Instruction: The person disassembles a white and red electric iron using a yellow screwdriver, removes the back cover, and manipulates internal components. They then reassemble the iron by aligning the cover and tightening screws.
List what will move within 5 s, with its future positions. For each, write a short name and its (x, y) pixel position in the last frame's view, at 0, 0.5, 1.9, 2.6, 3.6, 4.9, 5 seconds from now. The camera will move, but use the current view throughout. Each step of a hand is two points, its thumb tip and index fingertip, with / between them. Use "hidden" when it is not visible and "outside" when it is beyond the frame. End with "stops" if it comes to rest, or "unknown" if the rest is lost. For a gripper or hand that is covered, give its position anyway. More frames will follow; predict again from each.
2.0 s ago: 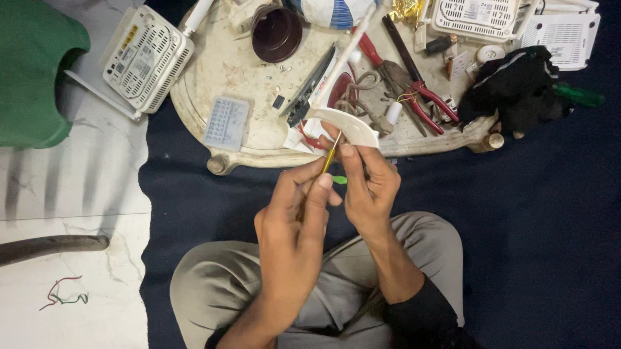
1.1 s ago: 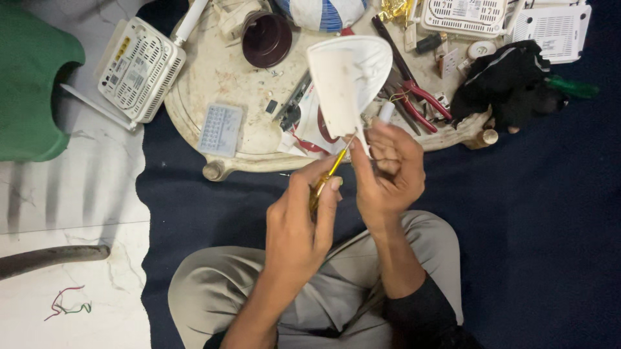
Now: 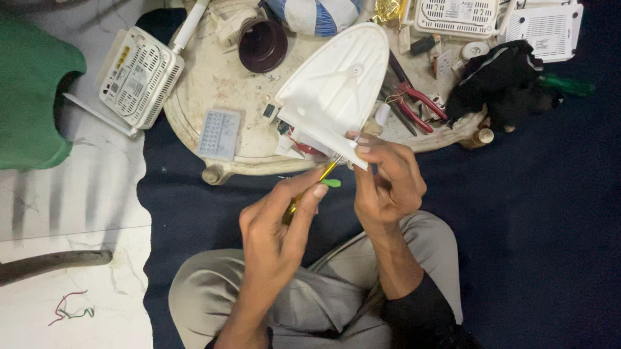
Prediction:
yellow screwdriver: (316, 183) (322, 183) (319, 165) (298, 160) (311, 161) (310, 174) (309, 173)
white plastic iron back cover: (335, 92) (331, 89) (316, 99) (298, 132) (311, 147) (317, 164) (316, 163)
left hand: (319, 191)/(317, 171) (317, 179)/(326, 173) (324, 178)/(310, 162) (301, 172)/(289, 160) (308, 169)/(304, 161) (310, 194)/(300, 178) (306, 190)/(300, 178)
right hand: (357, 150)/(364, 146) (357, 142)/(364, 139) (353, 143)/(356, 136) (340, 131)/(334, 122) (341, 137)/(338, 124) (344, 145)/(338, 136) (344, 144)/(339, 135)

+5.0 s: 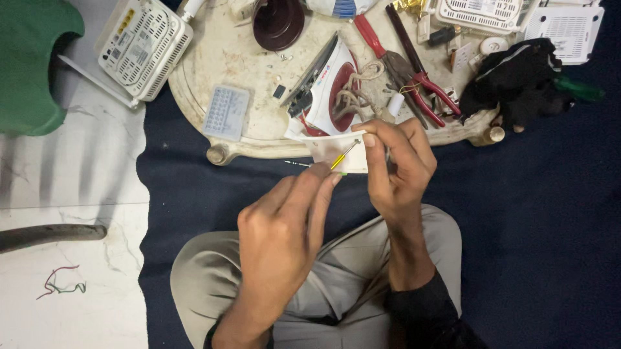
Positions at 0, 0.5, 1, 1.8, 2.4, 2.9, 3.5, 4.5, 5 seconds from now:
yellow screwdriver: (336, 163) (334, 168) (343, 159) (327, 167) (335, 162) (349, 158) (362, 160) (359, 155) (348, 174)
white plastic iron back cover: (337, 152) (347, 141) (343, 141) (340, 133) (342, 140) (343, 143) (348, 129) (347, 101) (350, 118)
left hand: (331, 181)/(326, 168) (341, 171)/(321, 158) (335, 184)/(336, 161) (335, 172)/(322, 171) (341, 175)/(323, 163) (345, 181)/(341, 162) (361, 182)/(355, 163) (357, 180)/(350, 159) (354, 180)/(345, 164)
right hand: (368, 135)/(363, 125) (382, 126)/(378, 116) (377, 125)/(374, 116) (379, 129)/(375, 120) (389, 126)/(381, 122) (393, 131)/(389, 123) (396, 135)/(394, 123) (384, 144)/(395, 131) (409, 138)/(414, 119)

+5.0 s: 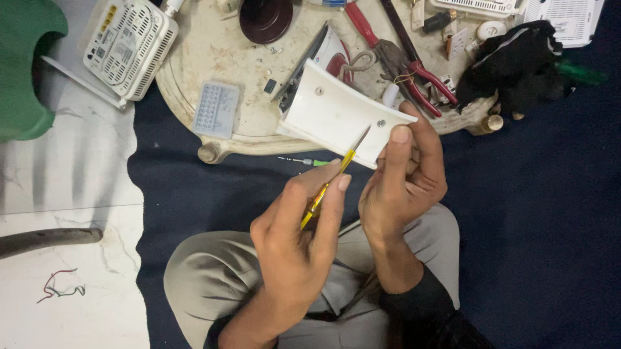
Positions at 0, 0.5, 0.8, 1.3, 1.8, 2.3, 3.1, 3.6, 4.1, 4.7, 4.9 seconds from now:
yellow screwdriver: (336, 176) (339, 177) (339, 177) (339, 175) (344, 175) (345, 172) (345, 169) (289, 158) (287, 158) (288, 147) (291, 149)
white plastic iron back cover: (340, 114) (342, 131) (339, 122) (339, 102) (337, 97) (332, 94) (348, 94) (320, 89) (342, 101) (342, 98) (339, 102)
left hand: (342, 183)/(332, 166) (343, 187)/(335, 167) (341, 189)/(333, 172) (343, 188)/(333, 169) (346, 190)/(340, 176) (353, 184)/(343, 176) (350, 178)/(335, 168) (314, 168)/(308, 153) (316, 155)/(318, 150) (315, 146)/(306, 120) (317, 147)/(294, 114)
right hand: (401, 135)/(407, 113) (402, 139)/(406, 117) (398, 143)/(406, 123) (386, 147)/(393, 133) (378, 150)/(392, 135) (372, 147)/(385, 131) (394, 130)/(398, 121) (336, 151)/(337, 156) (347, 154)/(383, 163) (334, 142)/(371, 112) (333, 138)/(361, 104)

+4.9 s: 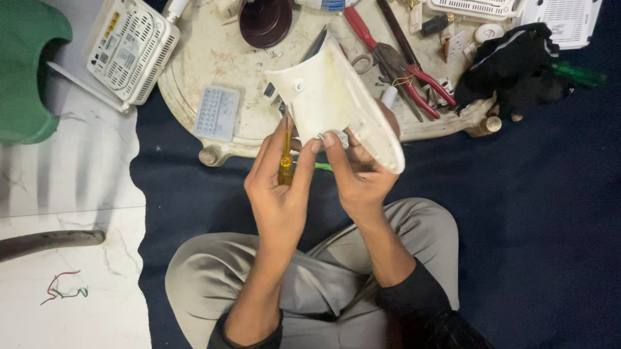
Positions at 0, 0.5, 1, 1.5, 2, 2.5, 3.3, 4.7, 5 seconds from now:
yellow screwdriver: (287, 150) (299, 156) (298, 155) (302, 164) (280, 165) (251, 155) (276, 160) (281, 148) (309, 131)
white plastic iron back cover: (334, 103) (347, 108) (339, 108) (345, 113) (361, 110) (308, 98) (305, 97) (335, 94) (347, 90)
left hand: (313, 148)/(290, 116) (311, 146)/(299, 133) (312, 145)/(298, 133) (314, 148)/(297, 141) (324, 154)/(297, 137) (291, 140)/(272, 135) (297, 143)/(284, 121) (310, 141)/(285, 120) (314, 159)/(295, 115)
right hand: (329, 139)/(357, 105) (333, 131)/(338, 115) (332, 131)/(356, 119) (332, 142)/(352, 118) (343, 148)/(362, 124) (306, 146)/(358, 101) (336, 123)/(334, 117) (346, 112)/(333, 93) (354, 110)/(342, 93)

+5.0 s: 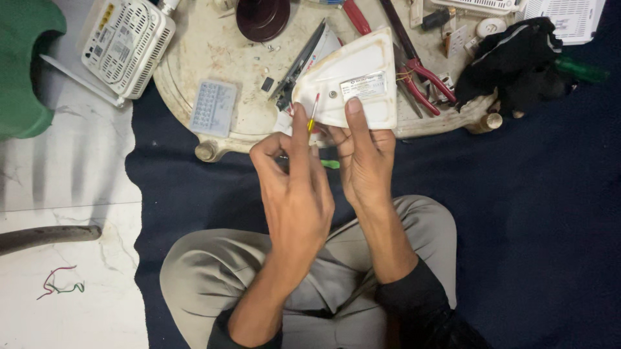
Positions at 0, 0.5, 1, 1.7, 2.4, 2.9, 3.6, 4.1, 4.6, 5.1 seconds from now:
yellow screwdriver: (310, 126) (327, 120) (313, 125) (304, 139) (306, 134) (312, 137) (307, 140) (309, 138) (304, 140) (305, 143)
white plastic iron back cover: (349, 85) (360, 83) (362, 80) (348, 80) (344, 83) (350, 88) (344, 86) stops
left hand: (315, 156)/(296, 110) (323, 152)/(317, 124) (312, 151)/(309, 125) (314, 145)/(289, 138) (309, 142)/(293, 147) (315, 145)/(299, 140) (313, 150)/(299, 135) (316, 145)/(298, 153) (311, 145)/(294, 155) (320, 145)/(290, 145)
right hand: (356, 105)/(345, 88) (358, 106)/(355, 92) (346, 113)/(345, 95) (343, 110)/(338, 113) (346, 109)/(343, 82) (353, 103)/(345, 78) (343, 110)/(335, 91) (342, 110)/(335, 103) (330, 113)/(329, 98) (334, 111)/(329, 101)

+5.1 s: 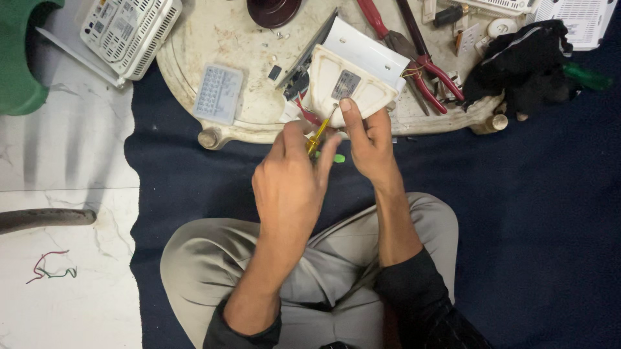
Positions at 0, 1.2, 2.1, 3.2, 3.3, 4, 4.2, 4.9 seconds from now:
yellow screwdriver: (318, 134) (311, 114) (298, 134) (291, 157) (291, 159) (278, 150) (266, 141) (239, 137)
white plastic iron back cover: (353, 76) (364, 67) (347, 67) (303, 115) (303, 116) (306, 120) (298, 114) (260, 112)
left hand: (335, 138)/(303, 135) (317, 113)/(316, 112) (310, 123)/(313, 109) (291, 162)/(289, 159) (289, 162)/(288, 159) (281, 147)/(274, 140) (262, 131)/(270, 124) (255, 126)/(252, 121)
right hand: (346, 103)/(340, 92) (359, 96)/(353, 78) (341, 100)/(339, 89) (312, 135)/(314, 114) (312, 136)/(315, 114) (311, 133)/(314, 102) (310, 133)/(319, 98) (297, 144)/(299, 117)

